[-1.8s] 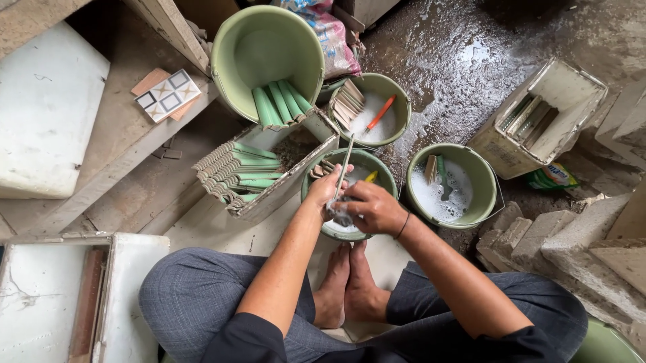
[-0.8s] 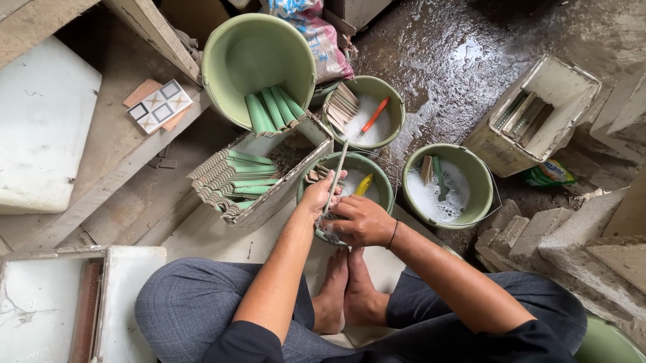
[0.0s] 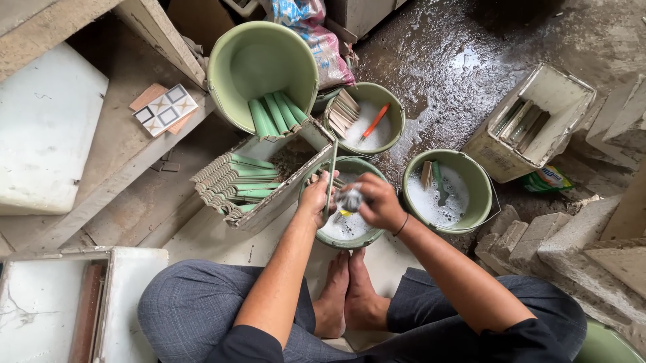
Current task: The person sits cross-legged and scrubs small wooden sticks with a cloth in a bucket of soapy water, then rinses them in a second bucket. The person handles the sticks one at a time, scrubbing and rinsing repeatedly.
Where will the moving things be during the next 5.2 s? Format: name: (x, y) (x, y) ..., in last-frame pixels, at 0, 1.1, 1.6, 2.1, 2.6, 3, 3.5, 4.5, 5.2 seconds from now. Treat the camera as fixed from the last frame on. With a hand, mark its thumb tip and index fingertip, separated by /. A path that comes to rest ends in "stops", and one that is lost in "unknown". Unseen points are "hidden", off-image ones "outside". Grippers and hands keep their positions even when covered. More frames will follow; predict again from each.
green and tan trim stick: (331, 177) (337, 179) (319, 168) (335, 163) (334, 161) (330, 164) (339, 176) (346, 190) (342, 180)
grey cloth: (349, 199) (359, 178) (355, 183) (361, 174) (359, 179) (353, 186) (337, 188) (375, 150) (357, 165)
left hand: (326, 171)/(337, 173) (354, 176)/(349, 180) (333, 174)/(328, 163) (349, 180)/(341, 165) (344, 182)/(340, 162) (348, 175)/(341, 160) (335, 166)/(351, 172) (350, 175)/(357, 186) (344, 174)/(349, 181)
right hand: (354, 197)/(344, 191) (353, 189)/(358, 162) (360, 188)/(364, 183) (380, 169)/(375, 176) (373, 176)/(375, 162) (350, 188)/(356, 174) (344, 191)/(335, 186) (377, 155)/(371, 150) (359, 168)/(359, 159)

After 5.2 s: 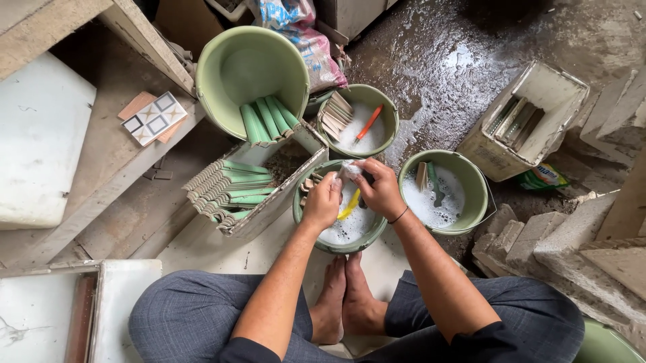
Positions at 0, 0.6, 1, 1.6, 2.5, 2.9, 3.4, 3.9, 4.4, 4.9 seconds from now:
green and tan trim stick: (336, 186) (338, 183) (336, 180) (328, 208) (327, 208) (318, 195) (324, 200) (329, 205) (331, 208) (325, 204)
grey cloth: (350, 170) (355, 173) (364, 169) (342, 180) (335, 201) (328, 231) (330, 222) (337, 209) (337, 189) (338, 226)
left hand: (337, 180)/(343, 186) (340, 180)/(348, 187) (338, 176)/(346, 184) (330, 172)/(339, 174) (327, 171)/(337, 172) (311, 162)/(322, 160) (319, 166)/(330, 166) (324, 170)/(336, 170) (323, 175)/(333, 175) (317, 180)/(323, 183)
right hand: (352, 173)/(352, 164) (348, 179)/(351, 170) (354, 169)/(360, 170) (343, 187)/(338, 182) (337, 214)/(335, 212) (336, 242)/(319, 237) (334, 234)/(323, 228) (341, 214)/(330, 212) (341, 198)/(344, 203) (335, 234)/(331, 224)

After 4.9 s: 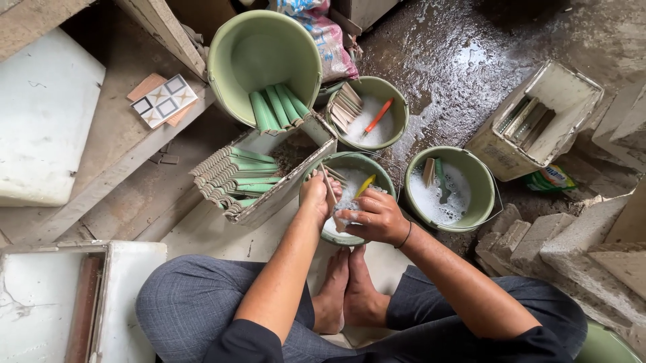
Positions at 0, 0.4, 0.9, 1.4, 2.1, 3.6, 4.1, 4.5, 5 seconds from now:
green and tan trim stick: (331, 196) (341, 176) (364, 163) (362, 168) (362, 166) (360, 167) (336, 174) (336, 173) (345, 160)
grey cloth: (346, 217) (372, 173) (383, 162) (380, 165) (378, 161) (378, 166) (376, 171) (356, 193) (355, 193)
left hand: (323, 170)/(330, 174) (346, 166)/(342, 158) (362, 166)/(364, 158) (364, 165)/(369, 163) (365, 164)/(371, 163) (362, 164)/(366, 162) (331, 151)/(337, 145) (331, 155)/(331, 142) (309, 143)/(327, 147)
right hand: (343, 225)/(339, 215) (364, 178)/(366, 173) (381, 160)/(377, 160) (375, 168)/(384, 169) (372, 169)/(386, 172) (370, 169)/(373, 165) (370, 167)/(370, 160) (349, 175)/(343, 165) (355, 186)/(351, 177)

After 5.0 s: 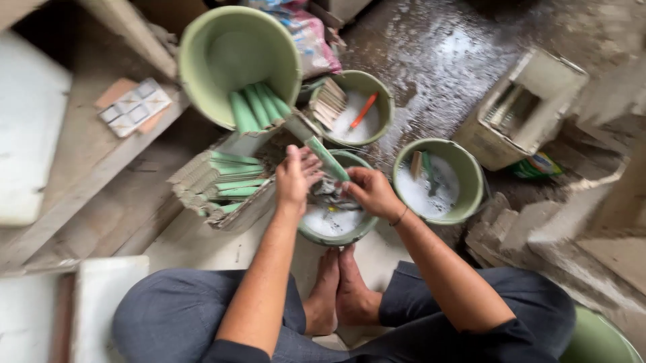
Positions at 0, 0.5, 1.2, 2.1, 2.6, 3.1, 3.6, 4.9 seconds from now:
green and tan trim stick: (328, 161) (418, 174) (411, 170) stops
grey cloth: (331, 195) (331, 195) (331, 195) (331, 195) (324, 197) (349, 180) (349, 188) (356, 178)
green and tan trim stick: hidden hidden hidden hidden hidden (308, 188) (316, 178) (339, 185)
left hand: (290, 145)/(310, 148) (335, 177)/(337, 170) (338, 185)/(338, 179) (305, 179)/(310, 175) (293, 189)/(296, 176) (315, 194)/(318, 193) (323, 187)/(325, 189) (329, 204)/(330, 189)
right hand: (340, 187)/(336, 178) (408, 187)/(410, 178) (434, 160)/(426, 159) (433, 164)/(432, 162) (325, 206)/(323, 194) (357, 178)/(355, 166) (348, 188)/(342, 170) (350, 170)/(361, 163)

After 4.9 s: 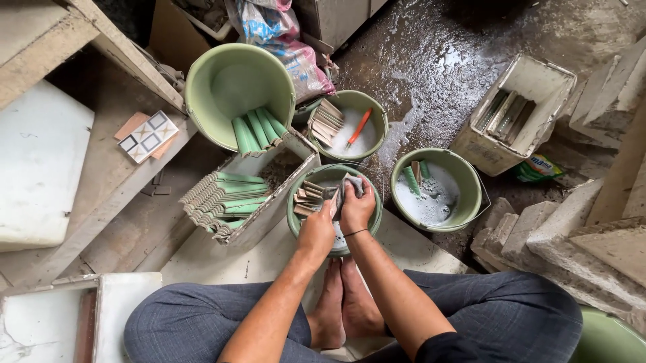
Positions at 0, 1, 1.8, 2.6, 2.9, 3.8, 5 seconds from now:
grey cloth: (349, 189) (341, 190) (335, 203) (343, 188) (340, 193) (339, 195) (349, 179)
right hand: (348, 183)/(359, 176) (332, 188)/(342, 183) (330, 202)/(339, 199) (342, 183)/(348, 182) (337, 188)/(345, 186) (336, 193)/(344, 189) (346, 175)/(351, 173)

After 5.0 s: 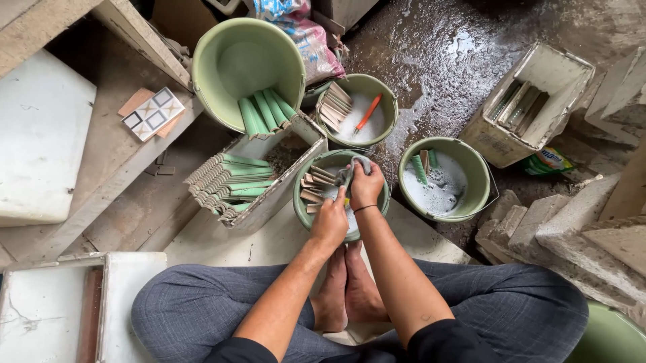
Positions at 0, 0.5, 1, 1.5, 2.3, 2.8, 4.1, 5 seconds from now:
grey cloth: (358, 166) (360, 164) (355, 166) (366, 172) (363, 179) (354, 181) (352, 183) (338, 184)
green and tan trim stick: (346, 182) (347, 181) (342, 181) (351, 179) (316, 195) (316, 194) (314, 169) (301, 169)
left hand: (339, 207)/(344, 186) (337, 206)/(342, 186) (334, 207)/(340, 185) (341, 200)/(346, 180) (344, 184)/(343, 167) (346, 186)/(346, 168) (319, 168)/(324, 155) (285, 161)/(302, 157)
right hand: (354, 162)/(359, 160) (350, 160)/(353, 158) (351, 162)/(354, 161) (375, 160)/(363, 154) (369, 163)/(365, 158) (353, 164)/(352, 171) (352, 166)/(348, 159) (326, 191)/(330, 174)

